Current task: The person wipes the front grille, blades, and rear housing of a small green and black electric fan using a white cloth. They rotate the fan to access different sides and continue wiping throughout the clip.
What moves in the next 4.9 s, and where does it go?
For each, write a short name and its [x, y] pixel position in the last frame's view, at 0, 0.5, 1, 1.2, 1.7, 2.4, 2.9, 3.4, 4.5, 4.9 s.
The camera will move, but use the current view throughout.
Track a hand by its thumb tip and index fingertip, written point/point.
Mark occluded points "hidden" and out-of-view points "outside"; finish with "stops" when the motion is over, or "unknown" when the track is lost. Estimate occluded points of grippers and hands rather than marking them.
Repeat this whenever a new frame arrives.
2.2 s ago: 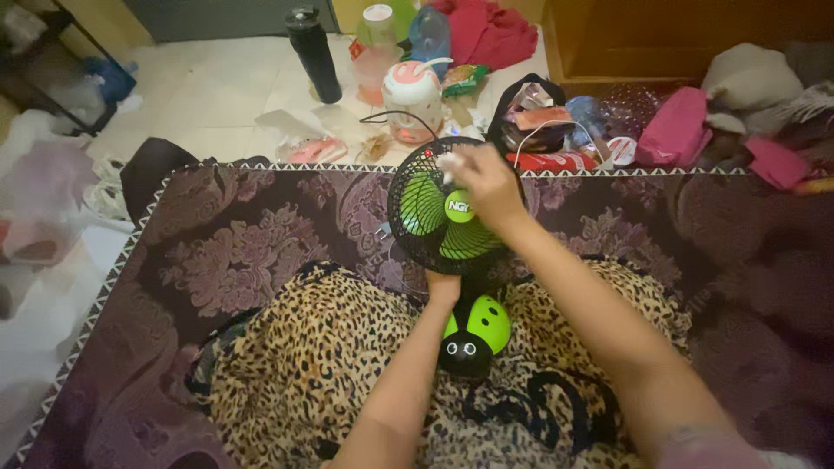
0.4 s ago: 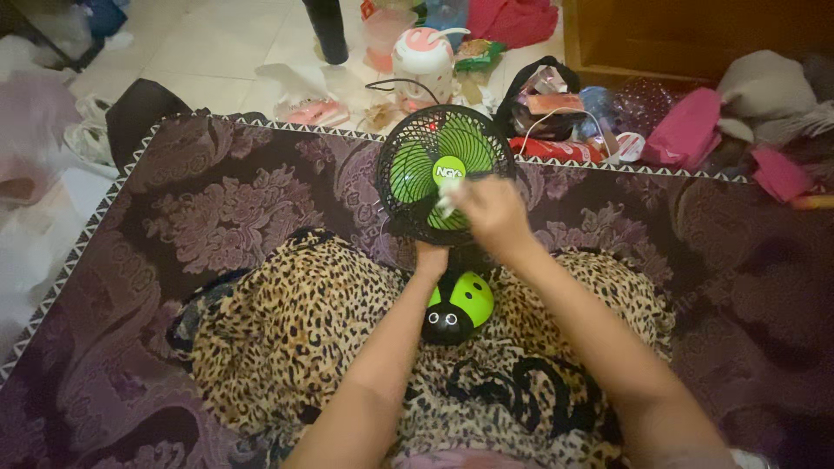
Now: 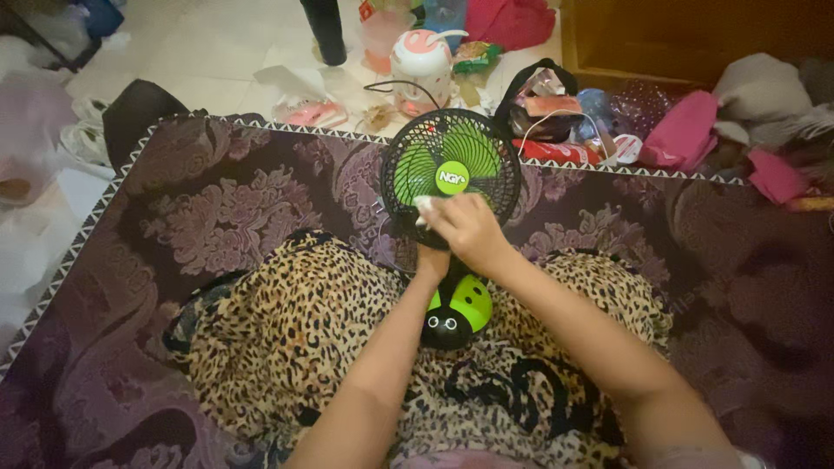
small green and black electric fan: [452, 198] [453, 209] [455, 206] [453, 206] [452, 208] [460, 210] [458, 200] [456, 222] [461, 215] [464, 213]
white cloth: [425, 208] [449, 192] [524, 150] [480, 211] [512, 205] [475, 217] [440, 221] [441, 200] [387, 167] [413, 139]
right hand: [440, 222]/[428, 210] [463, 197]/[454, 191] [527, 175]/[522, 159] [497, 233]/[488, 224] [509, 227]/[512, 215] [497, 224]/[486, 209] [449, 224]/[442, 216] [457, 201]/[450, 191] [396, 185]/[399, 180] [421, 144]/[415, 137]

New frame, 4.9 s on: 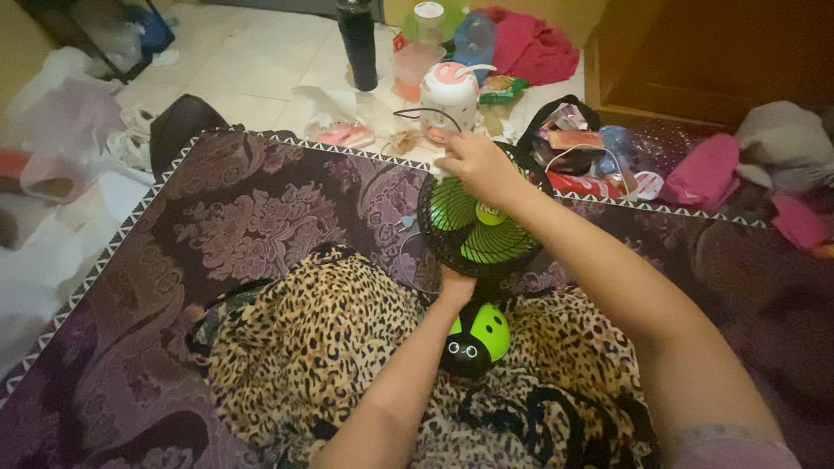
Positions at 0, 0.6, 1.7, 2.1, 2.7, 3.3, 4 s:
white cloth: [439, 168] [449, 182] [493, 137] [497, 143] [507, 142] [465, 224] [500, 168]
left hand: [480, 257]/[474, 234] [477, 257]/[467, 233] [475, 263]/[472, 242] [417, 246]/[423, 227] [484, 151]/[478, 151] [478, 146]/[485, 146] [479, 148]/[490, 154]
right hand: [447, 173]/[441, 166] [465, 203]/[450, 190] [515, 138]/[508, 130] [517, 147]/[512, 140] [527, 147]/[521, 137] [476, 246]/[468, 237] [509, 186]/[510, 183]

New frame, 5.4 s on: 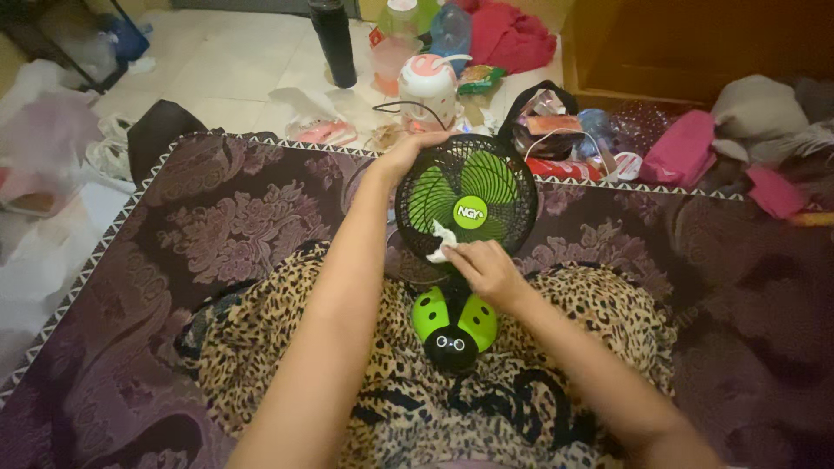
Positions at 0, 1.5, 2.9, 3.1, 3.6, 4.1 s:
small green and black electric fan: [467, 232] [451, 238] [456, 246] [436, 251] [447, 295] [484, 317]
white cloth: [442, 242] [484, 240] [490, 179] [506, 227] [517, 301] [527, 350]
left hand: [447, 132]/[455, 132] [431, 134]/[438, 135] [420, 180]/[437, 167] [376, 201]/[391, 184] [374, 340]/[392, 301] [421, 385]/[452, 352]
right hand: [463, 265]/[448, 246] [500, 247]/[503, 243] [494, 177]/[495, 167] [516, 235]/[512, 222] [526, 297]/[514, 286] [530, 345]/[522, 342]

